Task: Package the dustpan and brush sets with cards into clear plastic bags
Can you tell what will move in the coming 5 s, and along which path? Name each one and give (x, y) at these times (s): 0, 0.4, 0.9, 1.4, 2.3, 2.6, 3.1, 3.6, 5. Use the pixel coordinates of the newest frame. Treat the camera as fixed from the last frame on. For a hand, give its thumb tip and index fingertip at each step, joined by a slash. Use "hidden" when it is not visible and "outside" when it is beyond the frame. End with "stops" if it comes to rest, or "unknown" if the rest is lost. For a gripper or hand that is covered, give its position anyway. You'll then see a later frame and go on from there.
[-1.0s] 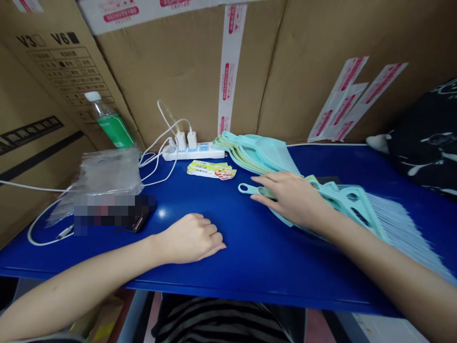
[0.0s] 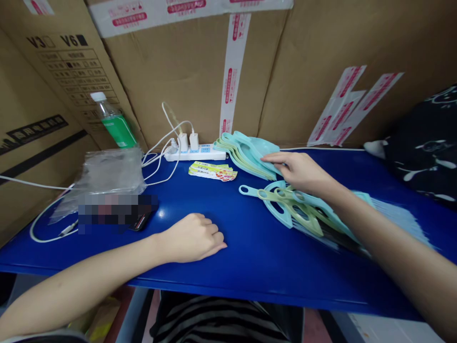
light blue hand brush: (328, 201) (328, 201) (328, 201) (328, 201) (328, 201) (328, 201) (328, 201) (351, 218) (327, 212)
left hand: (228, 242)/(208, 245) (227, 243)/(209, 245) (227, 243)/(209, 245) (227, 242)/(209, 245) (228, 240)/(207, 241) (226, 235)/(208, 239) stops
right hand: (273, 163)/(254, 164) (267, 165)/(249, 166) (262, 172)/(251, 159) (262, 171)/(252, 157) (254, 206)/(263, 214) (269, 191)/(271, 194) (321, 197)/(312, 188) (310, 190)/(308, 193) (278, 189)/(265, 185)

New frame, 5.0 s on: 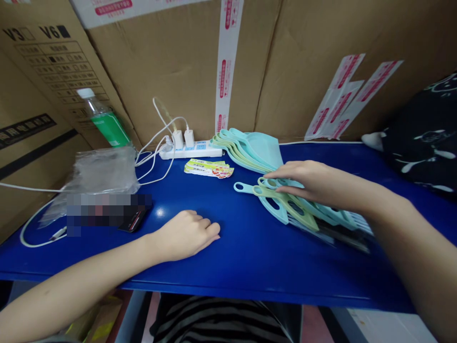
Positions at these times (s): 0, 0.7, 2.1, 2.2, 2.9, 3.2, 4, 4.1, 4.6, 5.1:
light blue hand brush: (325, 210) (332, 210) (322, 192) stops
right hand: (275, 186)/(261, 182) (290, 186)/(272, 178) (255, 201)/(246, 204) (256, 200)/(246, 203) (260, 196)/(250, 201) (253, 182)/(249, 179) (253, 168)/(245, 163) (255, 165)/(245, 162) (263, 161)/(247, 163) (255, 167)/(245, 164)

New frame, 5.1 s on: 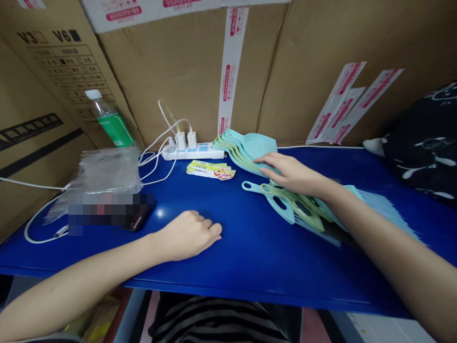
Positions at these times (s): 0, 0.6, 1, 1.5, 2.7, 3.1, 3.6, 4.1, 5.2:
light blue hand brush: (323, 195) (323, 195) (323, 195) (323, 195) (323, 195) (323, 195) (323, 195) hidden (346, 212)
left hand: (220, 234)/(206, 239) (222, 233)/(207, 238) (221, 234)/(207, 238) (221, 234)/(206, 239) (220, 234)/(207, 239) (221, 233)/(206, 238) (202, 205)/(200, 216) (196, 205)/(200, 203) (198, 204)/(201, 204)
right hand: (257, 169)/(247, 167) (253, 176)/(247, 170) (248, 177)/(250, 177) (274, 162)/(260, 161) (265, 168)/(263, 173) (260, 179)/(254, 184) (257, 185)/(252, 192) (261, 189)/(252, 179) (304, 181)/(301, 184)

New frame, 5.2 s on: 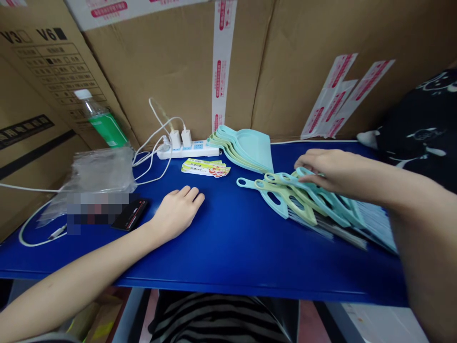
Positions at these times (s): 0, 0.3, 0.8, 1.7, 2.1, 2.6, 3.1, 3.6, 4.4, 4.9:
light blue hand brush: (334, 205) (309, 189) (264, 205) (260, 235) (257, 228) (257, 229) (257, 231) (258, 238) (255, 246) (259, 245)
light blue dustpan: (253, 145) (253, 145) (253, 145) (253, 145) (253, 145) (250, 145) (221, 164) (210, 188) stops
left hand: (192, 202)/(196, 202) (194, 203)/(198, 204) (206, 209)/(215, 201) (214, 231)/(214, 233) (212, 222)/(210, 227) (208, 221)/(214, 223) (209, 222)/(217, 223) (212, 223)/(214, 223) (204, 207)/(199, 213) (203, 209)/(199, 215)
right hand: (296, 176)/(294, 178) (262, 184)/(256, 186) (222, 220)/(215, 220) (224, 218)/(232, 211) (254, 170)/(248, 170) (260, 163)/(251, 168) (243, 188)/(235, 201) (224, 215)/(225, 225) (228, 216)/(239, 201) (246, 214)/(247, 210)

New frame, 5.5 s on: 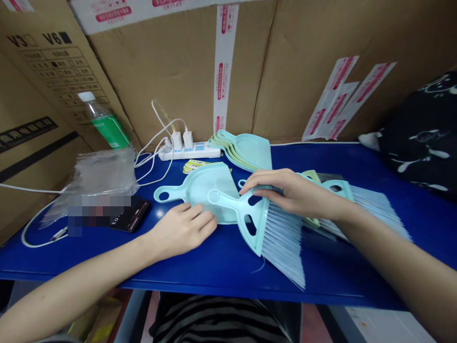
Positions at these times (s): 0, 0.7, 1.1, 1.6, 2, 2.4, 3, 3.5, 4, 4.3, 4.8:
light blue hand brush: (263, 224) (248, 235) (244, 244) (240, 245) (236, 243) (235, 243) (232, 241) stops
light blue dustpan: (211, 191) (235, 245) (237, 249) (236, 249) (236, 248) (234, 247) (231, 246) (230, 247) stops
left hand: (210, 218)/(209, 222) (229, 274)/(227, 269) (235, 279)/(232, 276) (230, 261)/(229, 259) (230, 259)/(225, 252) (229, 257)/(223, 253) (215, 228)/(205, 229) (206, 213)/(194, 223) (208, 219)/(202, 222) stops
right hand: (252, 192)/(240, 199) (237, 197)/(226, 207) (224, 205)/(215, 214) (229, 241)/(209, 215) (221, 239)/(202, 212) (223, 232)/(200, 216) (223, 233)/(199, 216) (223, 253)/(203, 213) stops

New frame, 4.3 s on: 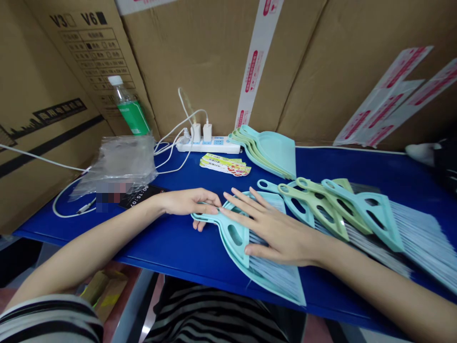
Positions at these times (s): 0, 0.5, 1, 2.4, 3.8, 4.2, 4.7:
light blue hand brush: (248, 240) (248, 240) (247, 240) (241, 230) stops
light blue dustpan: (253, 248) (254, 248) (252, 248) (248, 239) stops
left hand: (227, 214)/(217, 216) (225, 215)/(216, 217) (225, 215)/(216, 217) (216, 213)/(206, 215) stops
right hand: (238, 252)/(217, 209) (237, 252)/(217, 209) (236, 252)/(216, 210) (259, 230)/(251, 219) (267, 204)/(266, 214) (268, 198)/(267, 208) (267, 199)/(266, 205)

